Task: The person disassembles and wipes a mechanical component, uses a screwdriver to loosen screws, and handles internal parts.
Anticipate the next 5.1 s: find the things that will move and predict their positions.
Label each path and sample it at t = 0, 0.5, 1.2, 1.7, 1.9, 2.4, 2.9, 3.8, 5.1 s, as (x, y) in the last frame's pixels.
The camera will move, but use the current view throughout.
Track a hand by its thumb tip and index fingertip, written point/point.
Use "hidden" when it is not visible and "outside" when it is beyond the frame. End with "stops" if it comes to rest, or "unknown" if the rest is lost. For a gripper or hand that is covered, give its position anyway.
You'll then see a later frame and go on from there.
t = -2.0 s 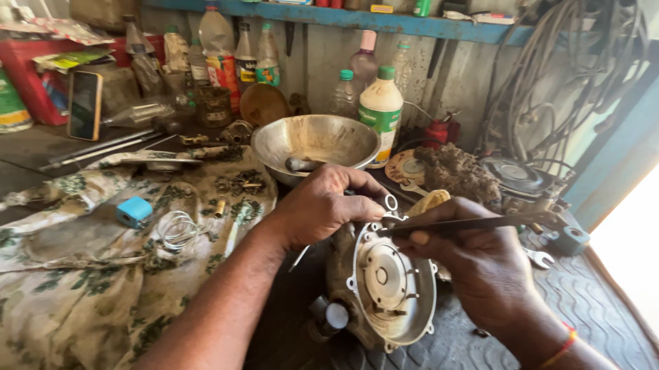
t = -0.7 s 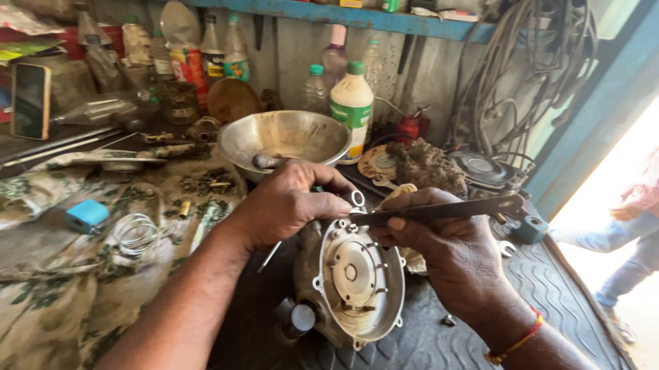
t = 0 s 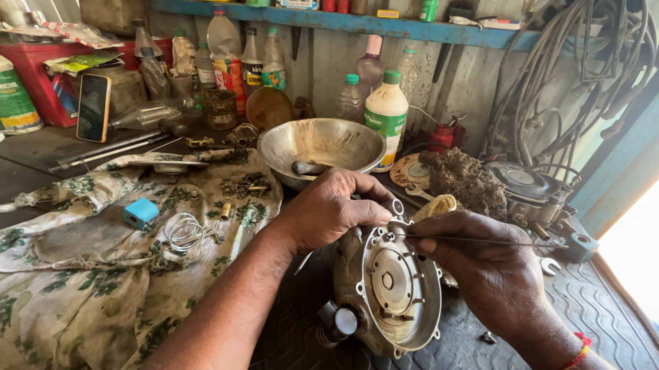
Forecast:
round aluminium housing: (389, 284) (390, 280) (379, 275) (374, 274) (371, 277) (373, 274) (379, 273) (382, 284) (392, 288)
flat dark hacksaw blade: (482, 242) (475, 238) (577, 201) (513, 258) (499, 268) (476, 268) (512, 230) (471, 272) (477, 237)
left hand: (384, 217)/(392, 211) (386, 214)/(395, 209) (369, 220)/(377, 222) (366, 224)/(378, 223) (366, 225)/(377, 225) (365, 224)/(371, 230) (376, 190)/(378, 213) (384, 198)/(380, 207) (392, 205)/(399, 207)
right hand: (427, 248)/(416, 230) (420, 249)/(411, 234) (535, 184)/(509, 169) (478, 224)/(465, 197) (469, 237)/(455, 214) (449, 251)/(431, 225) (460, 229)/(459, 213) (415, 262)/(411, 236) (437, 241)/(429, 233)

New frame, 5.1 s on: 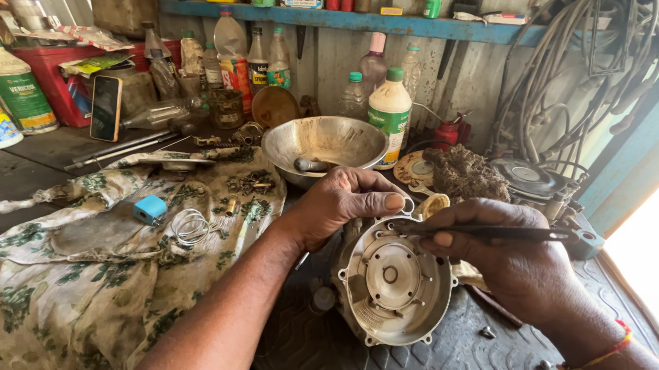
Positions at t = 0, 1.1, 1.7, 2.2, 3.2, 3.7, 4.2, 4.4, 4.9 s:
round aluminium housing: (393, 280) (403, 273) (401, 284) (402, 298) (402, 298) (402, 298) (402, 298) (402, 298) (360, 287)
flat dark hacksaw blade: (480, 231) (584, 204) (551, 208) (513, 229) (470, 239) (466, 242) (464, 242) (462, 237) (460, 245)
left hand: (395, 201)/(402, 203) (394, 204)/(375, 227) (376, 214)/(372, 230) (381, 195)/(363, 210) outside unknown
right hand: (440, 236)/(432, 228) (556, 185)/(541, 181) (555, 189)/(529, 192) (479, 228)/(465, 218) (446, 246)/(444, 223) (446, 246)/(445, 224) (443, 247)/(441, 224) stops

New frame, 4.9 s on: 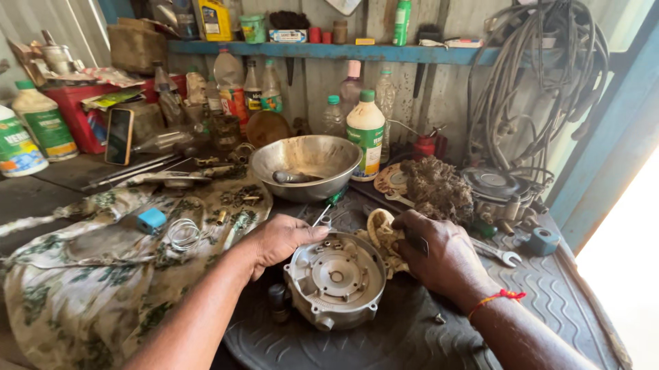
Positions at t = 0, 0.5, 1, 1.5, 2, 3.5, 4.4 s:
round aluminium housing: (335, 280) (366, 273) (358, 266) (357, 271) (353, 270) (357, 271) (363, 276)
flat dark hacksaw blade: (414, 238) (421, 237) (428, 230) (430, 252) (409, 274) (438, 278) (416, 261)
left hand: (327, 230)/(322, 245) (360, 200)/(369, 213) (342, 205)/(375, 213) (342, 206)/(366, 208) (345, 207)/(372, 210) (347, 205)/(374, 212) (357, 207)/(376, 209)
right hand: (398, 243)/(398, 223) (397, 247)/(396, 220) (401, 226)/(409, 218) (394, 226)/(397, 205) (378, 266)/(384, 242) (390, 263)/(393, 241) (380, 248)/(383, 231)

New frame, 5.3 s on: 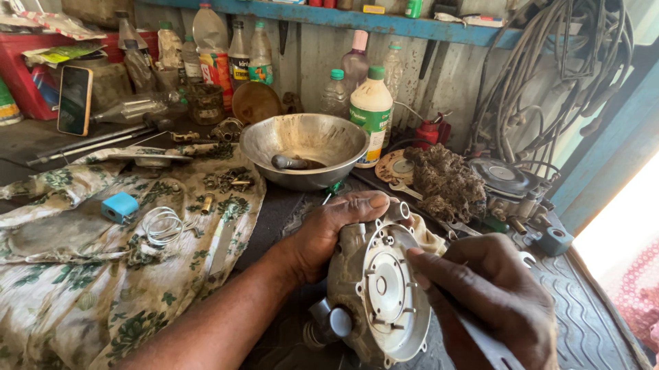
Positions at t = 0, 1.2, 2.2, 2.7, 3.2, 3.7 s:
flat dark hacksaw blade: (465, 319) (490, 301) (481, 294) (430, 315) (461, 316) (455, 314)
right hand: (423, 283)/(413, 251) (430, 276)/(429, 249) (419, 271)/(419, 250) (415, 292)/(411, 252) (411, 274)/(422, 257) (406, 282)/(417, 266)

